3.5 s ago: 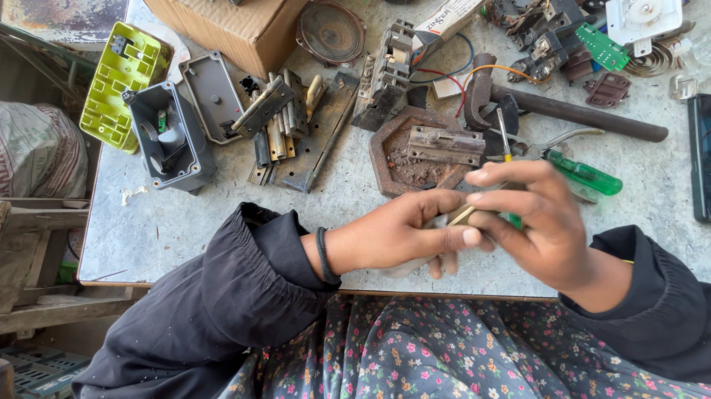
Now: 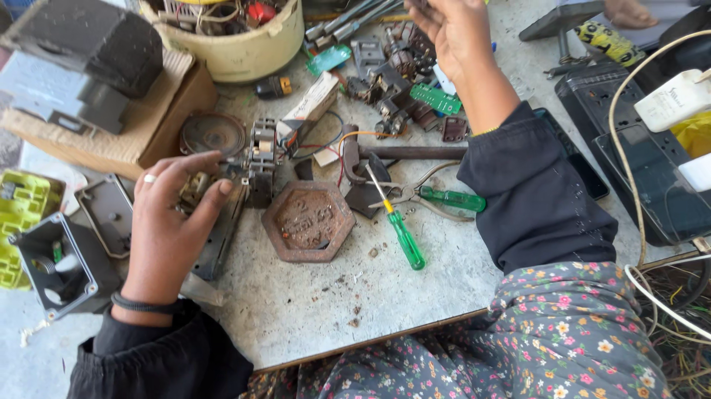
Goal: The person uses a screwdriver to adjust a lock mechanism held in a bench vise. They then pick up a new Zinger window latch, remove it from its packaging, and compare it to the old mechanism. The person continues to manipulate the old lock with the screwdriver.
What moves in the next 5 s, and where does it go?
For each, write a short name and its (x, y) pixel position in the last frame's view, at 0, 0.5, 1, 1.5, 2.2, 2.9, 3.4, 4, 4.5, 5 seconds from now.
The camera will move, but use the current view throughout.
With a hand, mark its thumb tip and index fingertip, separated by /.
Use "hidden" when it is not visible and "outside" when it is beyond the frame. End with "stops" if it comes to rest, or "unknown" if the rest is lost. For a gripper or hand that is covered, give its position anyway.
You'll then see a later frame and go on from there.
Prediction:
rusty metal sliding latch: hidden (379, 73) (358, 203) (366, 223) (357, 218) (371, 217) (375, 227) (399, 179) (350, 192) (370, 68)
crumpled printed wrapper: (202, 290) (202, 290) (202, 290) (202, 290) (202, 290) (202, 290) (202, 290) (202, 290) (340, 392) (342, 362)
left hand: (226, 184)/(215, 157) (240, 191)/(238, 170) (340, 216)/(360, 186) (355, 237)/(361, 202) (348, 225)/(360, 197) (366, 233)/(367, 200) (361, 234)/(360, 202) (375, 280)/(367, 231) outside/(365, 383) (370, 355)/(398, 345)

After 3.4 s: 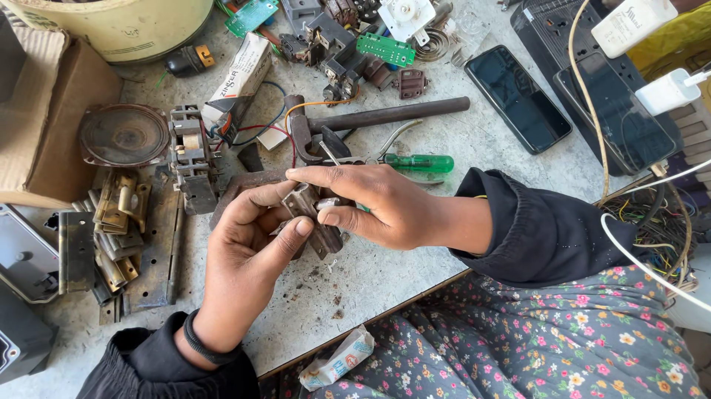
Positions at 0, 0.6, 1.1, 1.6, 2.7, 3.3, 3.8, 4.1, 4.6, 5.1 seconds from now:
green-handled screwdriver: (336, 161) (336, 161) (336, 161) (336, 161) (336, 161) (368, 220) (369, 222) (362, 218) (358, 226) (342, 263)
rusty metal sliding latch: (313, 218) (330, 155) (282, 178) (268, 21) hidden hidden hidden hidden hidden hidden
crumpled printed wrapper: (338, 359) (338, 359) (325, 387) (339, 348) (66, 235) (95, 251) stops
dark boxy mechanism with coil: (192, 158) (192, 158) (192, 158) (192, 158) (192, 158) (204, 171) (179, 170) (169, 187) (243, 211) (250, 225)
left hand: (301, 228)/(293, 191) (322, 284)/(300, 229) outside/(345, 377) (341, 354)/(368, 336) (188, 217)/(156, 193) (246, 229)/(175, 157) (240, 230)/(176, 129) (174, 284)/(144, 153) (145, 250)/(249, 187) (220, 293)/(245, 183)
right hand: (321, 222)/(296, 169) (335, 165)/(320, 122) (265, 168)/(241, 165) (230, 73)/(207, 32) (356, 176)/(365, 165) (379, 230)/(392, 210) (371, 229)/(383, 212) (365, 222)/(373, 200) (369, 228)/(364, 209) (363, 254)/(342, 264)

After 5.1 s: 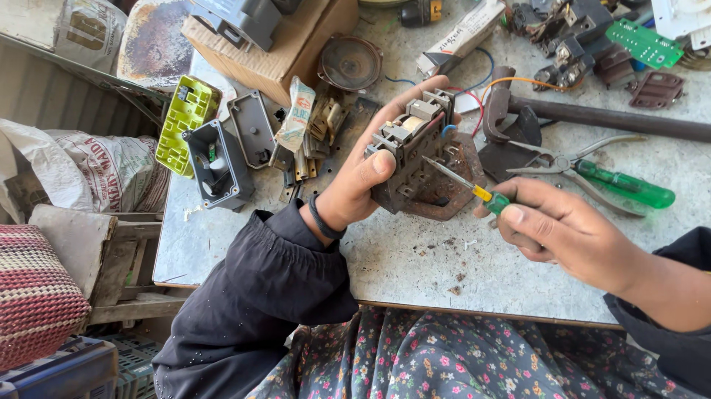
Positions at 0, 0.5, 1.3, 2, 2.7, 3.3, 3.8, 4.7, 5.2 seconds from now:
green-handled screwdriver: (493, 201) (482, 207) (482, 210) (489, 214) (494, 195) (505, 201) (511, 203) (525, 185) (528, 178)
dark boxy mechanism with coil: (409, 146) (420, 152) (425, 154) (433, 148) (439, 140) (453, 148) (450, 146) (439, 143) (440, 143)
left hand: (384, 161)/(434, 89) (402, 156)/(434, 97) (408, 166)/(433, 95) (433, 177)/(438, 102) (435, 169)/(439, 100) (456, 171)/(448, 90) (458, 174)/(454, 90) (449, 173)/(443, 91) (451, 175)/(447, 92)
right hand: (513, 213)/(482, 214) (507, 213)/(474, 223) (511, 214)/(473, 221) (504, 245)/(493, 189) (523, 223)/(493, 179) (527, 229)/(502, 183) (511, 223)/(492, 182) (537, 199)/(500, 170) (539, 197)/(508, 173)

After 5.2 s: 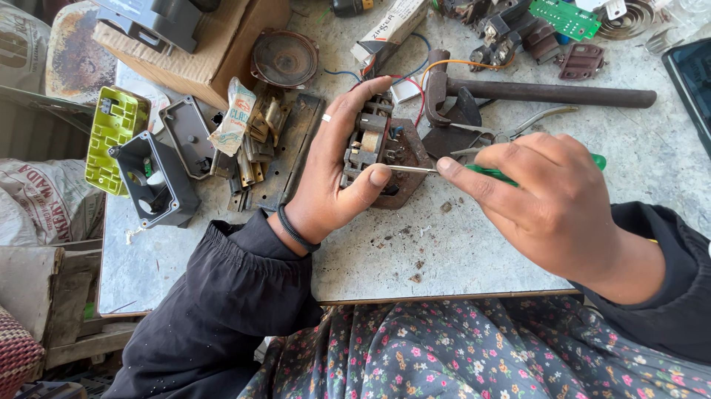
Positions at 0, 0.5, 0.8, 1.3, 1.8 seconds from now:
green-handled screwdriver: (467, 170) (465, 181) (469, 176) (469, 174) (555, 103)
dark boxy mechanism with coil: (367, 141) (369, 142) (370, 140) (367, 140) (371, 160)
left hand: (386, 173)/(377, 89) (392, 177)/(375, 83) (394, 178)/(379, 73) (395, 182)/(375, 72) (407, 207)/(367, 75)
right hand: (477, 187)/(445, 166) (473, 200)/(452, 169) (467, 197)/(470, 155) (476, 192)/(472, 163) (545, 114)/(571, 85)

